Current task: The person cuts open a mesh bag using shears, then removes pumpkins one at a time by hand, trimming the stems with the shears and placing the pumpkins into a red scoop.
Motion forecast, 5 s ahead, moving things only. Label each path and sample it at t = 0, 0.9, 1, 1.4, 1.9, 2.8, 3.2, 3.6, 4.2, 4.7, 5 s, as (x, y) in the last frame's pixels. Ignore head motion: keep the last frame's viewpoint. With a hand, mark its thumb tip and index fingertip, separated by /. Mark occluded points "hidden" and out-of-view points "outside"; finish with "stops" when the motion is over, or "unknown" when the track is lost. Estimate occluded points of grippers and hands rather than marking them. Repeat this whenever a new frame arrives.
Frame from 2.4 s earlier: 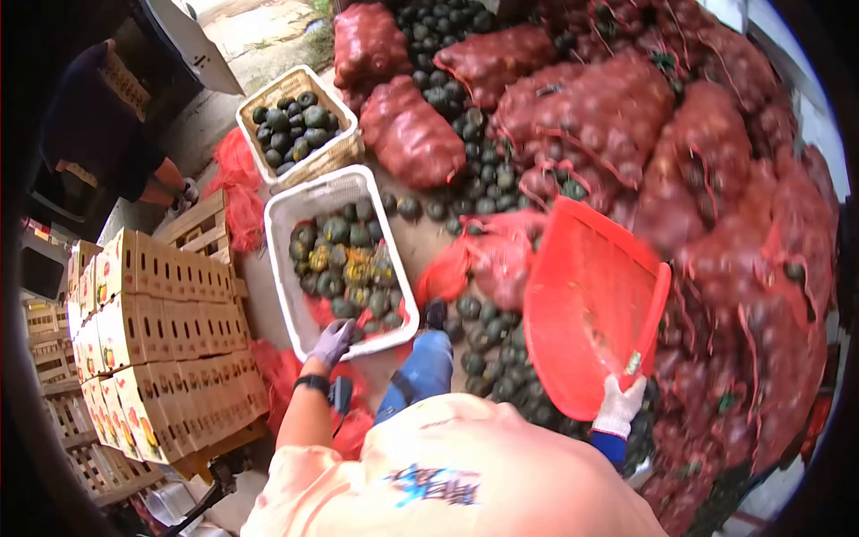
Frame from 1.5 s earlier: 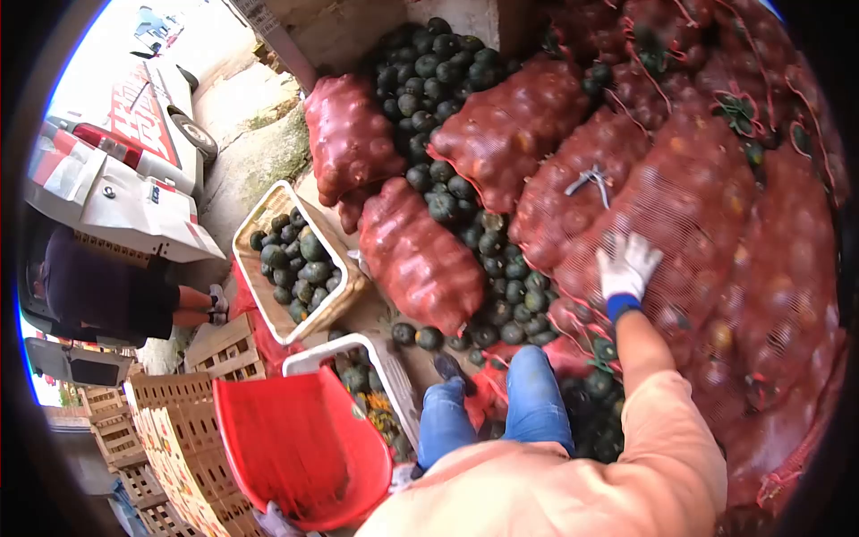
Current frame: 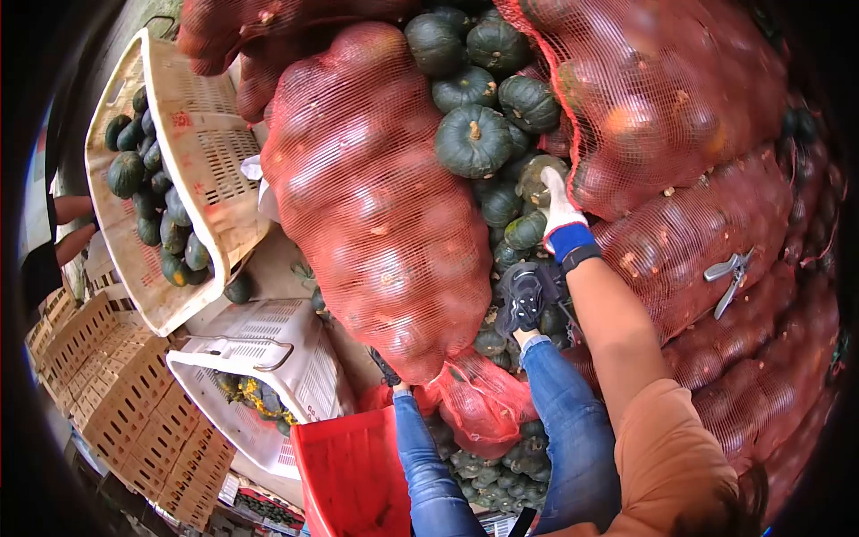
red plastic scoop: hidden (344, 503) (330, 502) hidden hidden hidden hidden outside outside outside outside
metal shears: (732, 275) (732, 275) (732, 275) (732, 275) (762, 317) (799, 389) (799, 397) (795, 405) (680, 174) (645, 121) (708, 89)
red mesh bag of pumpkins: (651, 94) (651, 94) (651, 94) (651, 94) (651, 94) (651, 94) (651, 94) (651, 94) (651, 94) (651, 94) (686, 58)

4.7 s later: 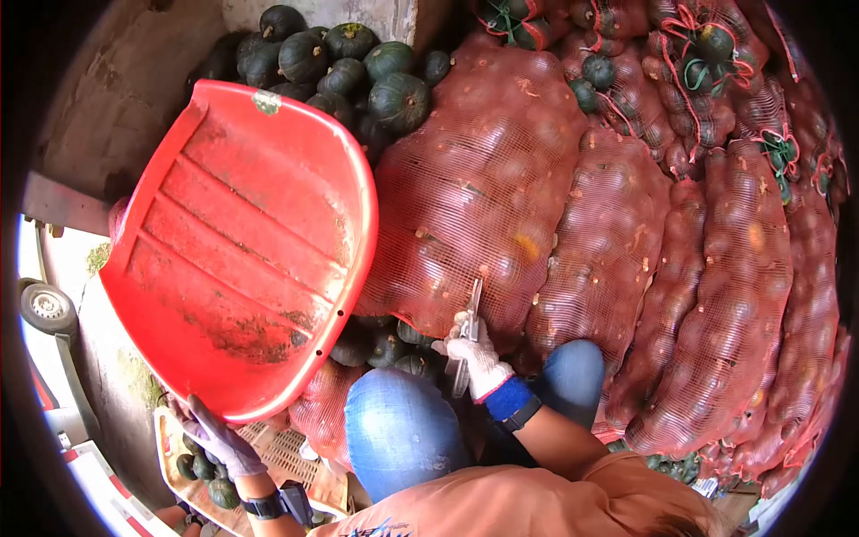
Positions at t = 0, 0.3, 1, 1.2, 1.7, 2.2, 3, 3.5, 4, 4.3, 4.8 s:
metal shears: (468, 329) (483, 275) (610, 148) (549, 222) (548, 168) (560, 163) (535, 118) (521, 69) (554, 235) (514, 314) (474, 316)
red mesh bag of pumpkins: (470, 188) (473, 188) (475, 185) (480, 179) (482, 171) (482, 164) (488, 149) (485, 143) (486, 182) (475, 199) (472, 202)
left hand: (191, 399)/(176, 388) (216, 398)/(147, 391) (500, 213)/(482, 169) (496, 180)/(480, 166) (491, 175)/(478, 175) (485, 174)/(471, 176) (474, 164)/(464, 175) (470, 167)/(463, 177) (452, 184)/(437, 185) (440, 281)/(455, 251) (433, 324)/(433, 320)
right hand: (450, 339)/(457, 315) (470, 274)/(480, 262) (617, 137)/(614, 133) (560, 209)/(552, 199) (537, 167)/(532, 160) (565, 154)/(558, 149) (536, 98)/(535, 104) (515, 47)/(517, 54) (554, 264)/(547, 230) (534, 333)/(526, 305) (484, 327)/(488, 320)

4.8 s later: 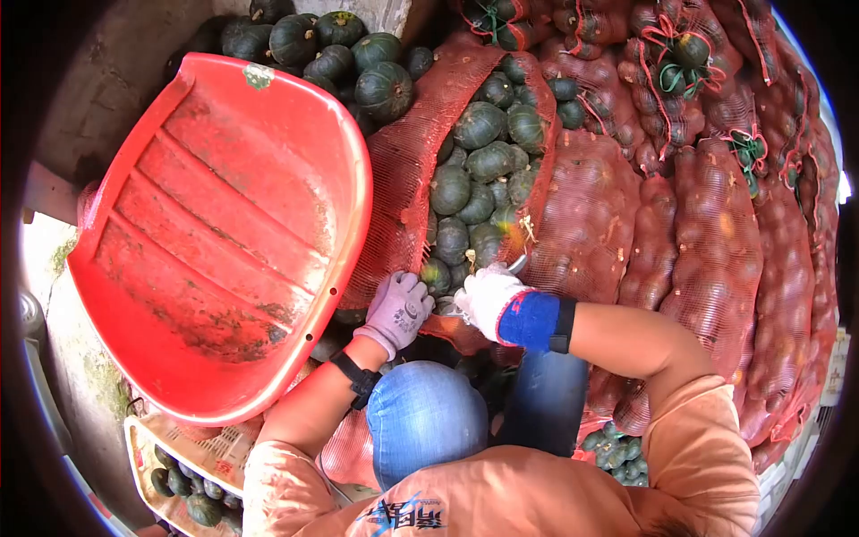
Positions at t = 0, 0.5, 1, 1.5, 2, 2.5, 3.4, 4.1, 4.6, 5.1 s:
red plastic scoop: (225, 235) (225, 235) (225, 235) (225, 235) (225, 235) (225, 235) (208, 185) (235, 217) stops
metal shears: (463, 302) (443, 322) (527, 363) (519, 316) (464, 305) (483, 306) (528, 347) (547, 339) (532, 319) (528, 314)
small dark green pumpkin: (432, 277) (432, 277) (432, 277) (413, 264) (424, 273) (439, 276) (304, 253) stops
green ribbed pumpkin: (450, 189) (450, 189) (450, 189) (450, 189) (450, 189) (450, 189) (450, 189) (459, 173) (453, 178) (419, 220)
left hand: (421, 312)/(421, 309) (404, 312)/(404, 310) (413, 293)/(416, 264) (399, 257)/(418, 231) (425, 254)/(431, 244) (460, 267)/(450, 244) (243, 306)/(251, 263) (478, 197)/(457, 157) (470, 209)/(456, 164) (394, 230)/(409, 212)
right hand: (474, 313)/(478, 305) (445, 340)/(442, 332) (506, 392)/(517, 355) (508, 335)/(512, 310) (469, 333)/(465, 311) (487, 328)/(484, 312) (532, 346)/(527, 320) (539, 348)/(543, 321) (522, 334)/(526, 301) (510, 346)/(519, 302)

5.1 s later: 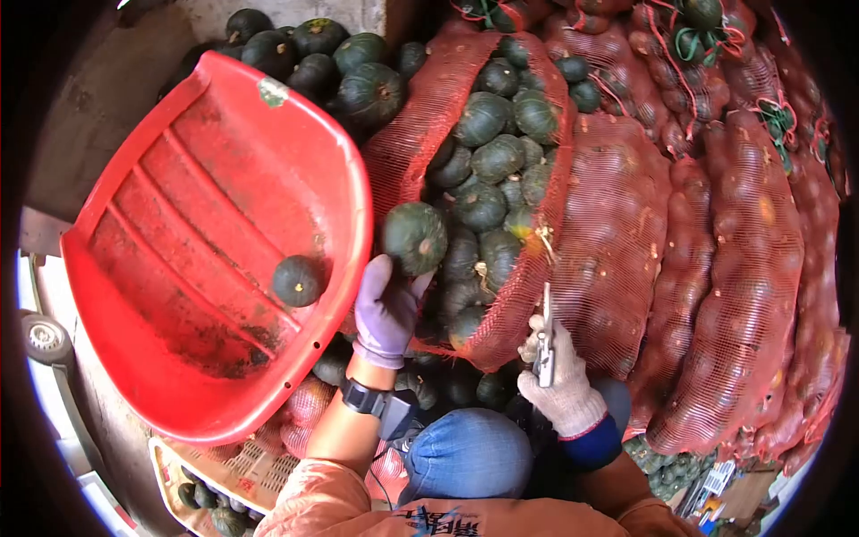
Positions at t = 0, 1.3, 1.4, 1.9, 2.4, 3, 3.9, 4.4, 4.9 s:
metal shears: (545, 338) (547, 329) (528, 326) (543, 346) (491, 353) (479, 347) (555, 372) (552, 360) (493, 321)
green ribbed pumpkin: (413, 238) (451, 277) (460, 270) (432, 353) (449, 312) (445, 312) (231, 275) (288, 320) (288, 320)
flat dark green pumpkin: (459, 252) (459, 252) (459, 252) (459, 252) (459, 252) (459, 252) (459, 252) (470, 277) (467, 302)
left hand: (378, 255)/(398, 231) (413, 272)/(427, 255) (447, 265)/(433, 256) (448, 376)/(432, 327) (373, 306)/(435, 288) (411, 300)/(458, 296) (313, 317)/(279, 280) (477, 306)/(475, 243) (439, 276)/(473, 271)
right hand: (524, 375)/(534, 324) (513, 371)/(530, 313) (501, 366)/(517, 310) (512, 382)/(530, 331) (495, 368)/(496, 335) (485, 365)/(492, 345) (546, 390)/(540, 360) (536, 389)/(538, 348) (501, 345)/(509, 317)

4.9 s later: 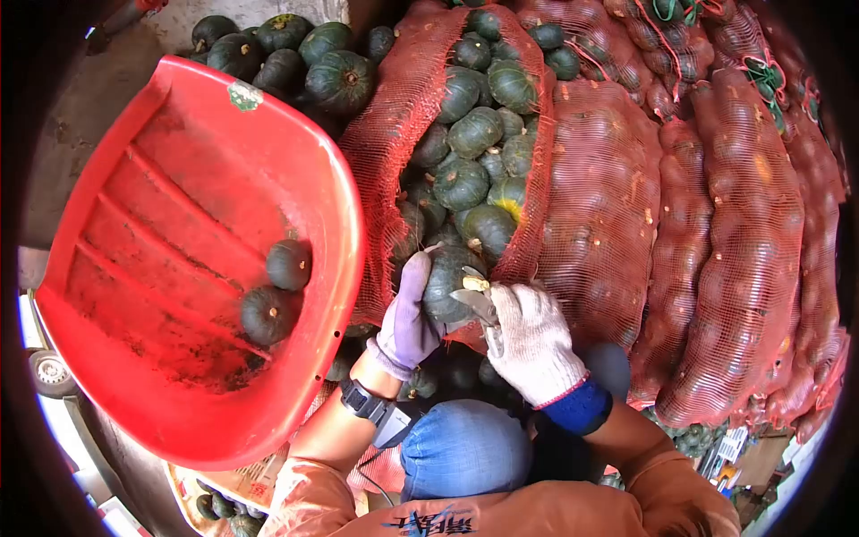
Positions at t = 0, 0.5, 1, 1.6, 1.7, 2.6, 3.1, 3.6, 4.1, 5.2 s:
metal shears: (481, 301) (577, 316) (568, 322) (571, 315) (579, 314) (509, 290) (579, 302) (557, 304) (569, 298) (541, 310)
flat dark green pumpkin: (452, 283) (184, 248) (263, 261) stops
green pumpkin with pale stem: (489, 231) (489, 231) (484, 239) (361, 57) (312, 19) (300, 36) stops
dark green ribbed pumpkin: (460, 183) (460, 183) (460, 183) (460, 183) (460, 183) (472, 260) (167, 251) (284, 384) stops
wide green striped pumpkin: hidden hidden hidden hidden hidden hidden hidden (472, 298) (130, 291) (237, 348)
left hand: (417, 258)/(455, 250) (267, 341)/(230, 268) (492, 268)/(476, 216) (370, 145)/(381, 107) (456, 152)/(422, 119) (434, 231)/(472, 227) (440, 251)/(431, 200) (450, 273)/(459, 254) (237, 344)/(270, 238) (485, 339)/(465, 292)
right hand: (492, 326)/(498, 296) (537, 340)/(560, 308) (537, 351)/(554, 312) (542, 347)/(558, 306) (549, 347)/(564, 306) (521, 318)/(521, 294) (545, 333)/(561, 296) (523, 347)/(539, 295) (537, 338)/(552, 291) (507, 351)/(523, 305)

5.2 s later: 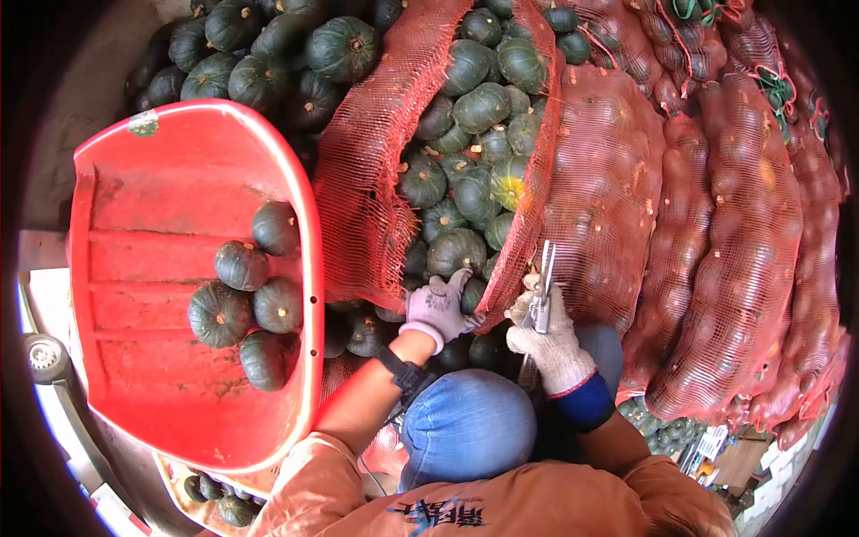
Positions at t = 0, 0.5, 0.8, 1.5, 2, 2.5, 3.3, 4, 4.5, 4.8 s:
red plastic scoop: (197, 285) (197, 285) (197, 285) (197, 285) (197, 285) (197, 285) (187, 312) (209, 322) (185, 339) (185, 339)
metal shears: (542, 293) (542, 301) (519, 303) (613, 279) (590, 275) (614, 279) (705, 355) (656, 175) (605, 30) (607, 35)
green pumpkin with orange patch: (470, 295) (406, 299) (416, 304) (163, 255) (224, 226) (224, 226) (224, 226) (224, 226) hidden hidden
large grey-green pumpkin: (482, 107) (482, 107) (482, 107) (482, 107) (457, 142) outside outside hidden hidden hidden
left hand: (482, 319)/(463, 270) (376, 297)/(390, 269) (353, 273)/(415, 250) (493, 134)/(458, 98) (439, 146)/(447, 130) outside (138, 147)/(141, 158) (148, 161)/(145, 164) (348, 49)/(337, 21) (495, 92)/(463, 45)
right hand: (506, 332)/(523, 286) (508, 344)/(525, 292) (498, 334)/(501, 291) (584, 306)/(603, 265) (562, 304)/(577, 265) (585, 309)/(603, 267) (688, 365)/(719, 322) (685, 216)/(649, 175) (599, 41)/(589, 25) (597, 42)/(588, 22)

